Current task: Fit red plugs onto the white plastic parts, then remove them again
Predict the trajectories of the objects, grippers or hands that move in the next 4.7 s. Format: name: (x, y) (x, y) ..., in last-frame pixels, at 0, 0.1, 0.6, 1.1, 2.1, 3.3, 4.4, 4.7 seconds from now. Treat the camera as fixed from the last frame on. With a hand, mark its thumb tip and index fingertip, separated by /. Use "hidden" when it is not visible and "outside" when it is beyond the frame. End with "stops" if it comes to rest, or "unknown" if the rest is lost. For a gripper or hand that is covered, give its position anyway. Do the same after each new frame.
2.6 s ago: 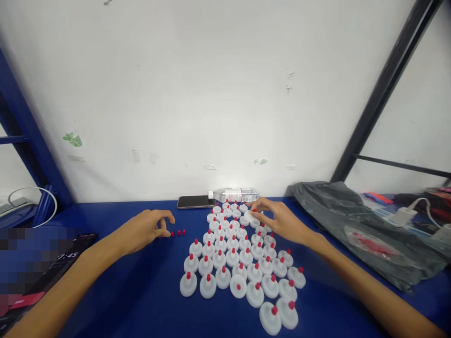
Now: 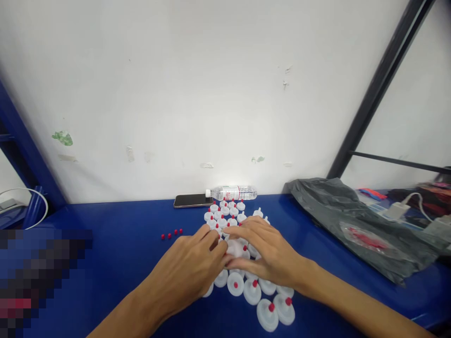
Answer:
small red plug: hidden hidden (167, 204) (158, 224) (158, 236) stops
small red plug: hidden hidden hidden hidden hidden hidden (153, 221) (149, 231)
white round plastic part: (235, 249) (235, 250) (258, 201) (259, 218) stops
white round plastic part: hidden hidden (258, 229) (258, 228) (258, 228) (237, 252) (262, 221) (265, 224)
left hand: (227, 256)/(219, 257) (225, 257)/(218, 267) (166, 205)/(162, 216) (155, 223)/(158, 225) (156, 239)/(162, 237) (219, 244)/(214, 262) (152, 222)/(155, 222) (146, 234)/(150, 233)
right hand: (229, 266)/(224, 233) (228, 271)/(222, 241) (256, 201)/(256, 200) (247, 220)/(247, 221) (260, 224)/(260, 225) (232, 259)/(226, 246) (260, 225)/(261, 227) (267, 225)/(270, 224)

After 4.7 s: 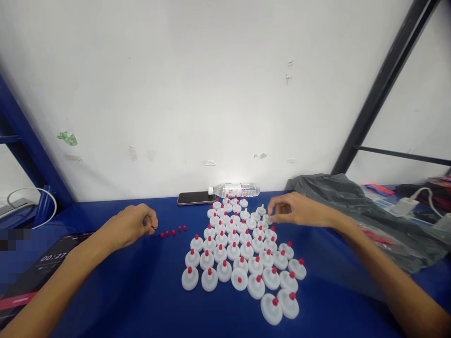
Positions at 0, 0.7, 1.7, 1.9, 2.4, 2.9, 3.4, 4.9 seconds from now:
small red plug: (154, 228) (156, 238) stops
small red plug: hidden hidden hidden hidden hidden (161, 211) (149, 237) (155, 239)
white round plastic part: (271, 234) (261, 214) (240, 250) (241, 248) (266, 206) (280, 230) (274, 234) (272, 235)
white round plastic part: hidden hidden hidden hidden (259, 233) (259, 233) (259, 233) (258, 216)
left hand: (151, 230)/(154, 230) (160, 215)/(164, 218) (228, 244)/(217, 265) (237, 242)/(222, 265) (171, 200)/(165, 212) (162, 210)/(160, 213) (146, 240)/(145, 236) (151, 241)/(153, 240)
right hand: (270, 221)/(273, 220) (264, 211)/(265, 209) (236, 262)/(232, 241) (236, 263)/(234, 245) (263, 206)/(264, 205) (278, 227)/(281, 228) (270, 231)/(271, 232) (260, 215)/(262, 216)

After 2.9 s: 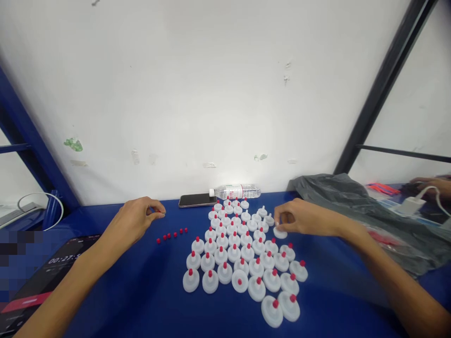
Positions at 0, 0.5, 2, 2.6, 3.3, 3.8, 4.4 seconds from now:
small red plug: (163, 214) (151, 240) (157, 241) (164, 236) (175, 235) stops
white round plastic part: (280, 232) (275, 236) stops
white round plastic part: (259, 235) (259, 235) (258, 217) (262, 221) (259, 222) (245, 257) (241, 249)
left hand: (163, 213)/(162, 216) (149, 242)/(147, 239) (153, 243)/(155, 242) (161, 240)/(162, 241) (170, 213)/(170, 215) (238, 268)/(238, 251) (230, 246)/(224, 264)
right hand: (278, 229)/(282, 229) (271, 233)/(272, 233) (260, 217)/(262, 217) (258, 222)/(256, 218) (253, 227)/(251, 211) (241, 289)/(235, 245) (236, 261)/(232, 244)

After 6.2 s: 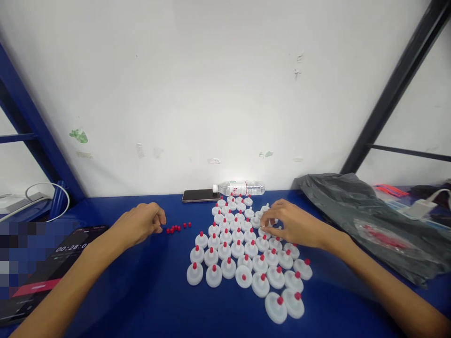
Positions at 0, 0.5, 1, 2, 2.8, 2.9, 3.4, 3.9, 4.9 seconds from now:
small red plug: hidden hidden hidden hidden (168, 202) (165, 203) (161, 215) (163, 219) (166, 229)
white round plastic part: (276, 244) (276, 244) (276, 242) (249, 252) (271, 217) (273, 223) (274, 240) hidden hidden
left hand: (156, 228)/(163, 226) (161, 233)/(166, 230) (156, 229)/(170, 227) (244, 257)/(238, 251) (166, 201)/(168, 204) (165, 203)/(167, 203) (157, 216)/(160, 217) unknown
right hand: (262, 229)/(263, 232) (265, 221)/(260, 223) (276, 247)/(276, 244) (244, 282)/(237, 237) (267, 221)/(266, 219) (270, 227)/(271, 227) (276, 246)/(276, 246) (263, 241)/(261, 234) (260, 239)/(261, 240)

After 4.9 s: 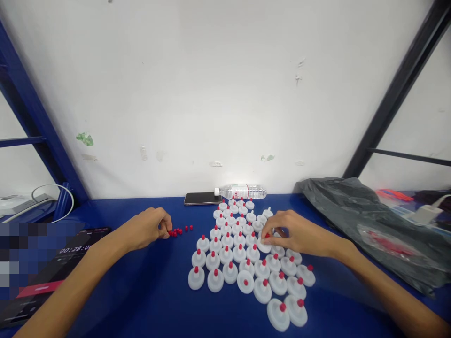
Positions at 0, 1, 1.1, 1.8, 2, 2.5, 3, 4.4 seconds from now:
small red plug: (268, 236) (263, 218) (264, 216) (238, 243) (238, 245) (237, 246) hidden (166, 232)
white round plastic part: (264, 244) (259, 223) (259, 221) (249, 246) (250, 247) (248, 248) (257, 236) (263, 232)
left hand: (167, 234)/(170, 234) (181, 218)/(172, 229) (181, 212)/(173, 224) (238, 255)/(232, 241) (242, 258)/(237, 245) (237, 253)/(235, 251) (213, 229)/(205, 247) (161, 232)/(166, 235)
right hand: (263, 243)/(263, 244) (265, 223)/(269, 225) (266, 221)/(270, 223) (250, 255)/(245, 241) (250, 259)/(243, 243) (248, 265)/(239, 238) (257, 243)/(250, 225) (260, 230)/(259, 227)

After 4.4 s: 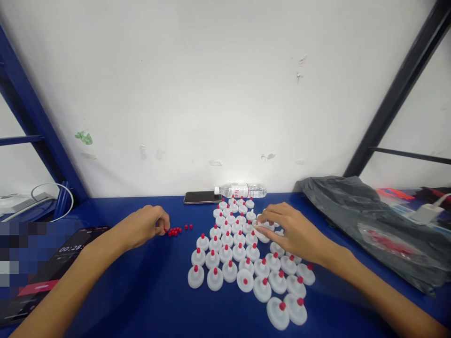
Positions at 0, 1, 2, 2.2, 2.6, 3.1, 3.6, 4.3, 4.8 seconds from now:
small red plug: hidden (263, 239) (253, 231) (253, 230) (249, 221) (242, 240) (208, 223) (178, 208) (159, 221)
white round plastic part: hidden (266, 247) (255, 236) (254, 235) (255, 228) (247, 252) (244, 244) (265, 227) (255, 234)
left hand: (161, 231)/(166, 234) (164, 233)/(168, 232) (182, 215)/(175, 221) (182, 206)/(177, 213) (210, 222)/(211, 220) (224, 251)/(233, 255) (235, 234)/(226, 254) (178, 207)/(180, 207) (155, 221)/(160, 223)
right hand: (259, 228)/(259, 225) (263, 245)/(264, 243) (258, 242)/(252, 240) (258, 242)/(250, 239) (260, 235)/(250, 232) (249, 268)/(246, 239) (262, 251)/(245, 251) (257, 224)/(255, 223) (253, 233)/(252, 232)

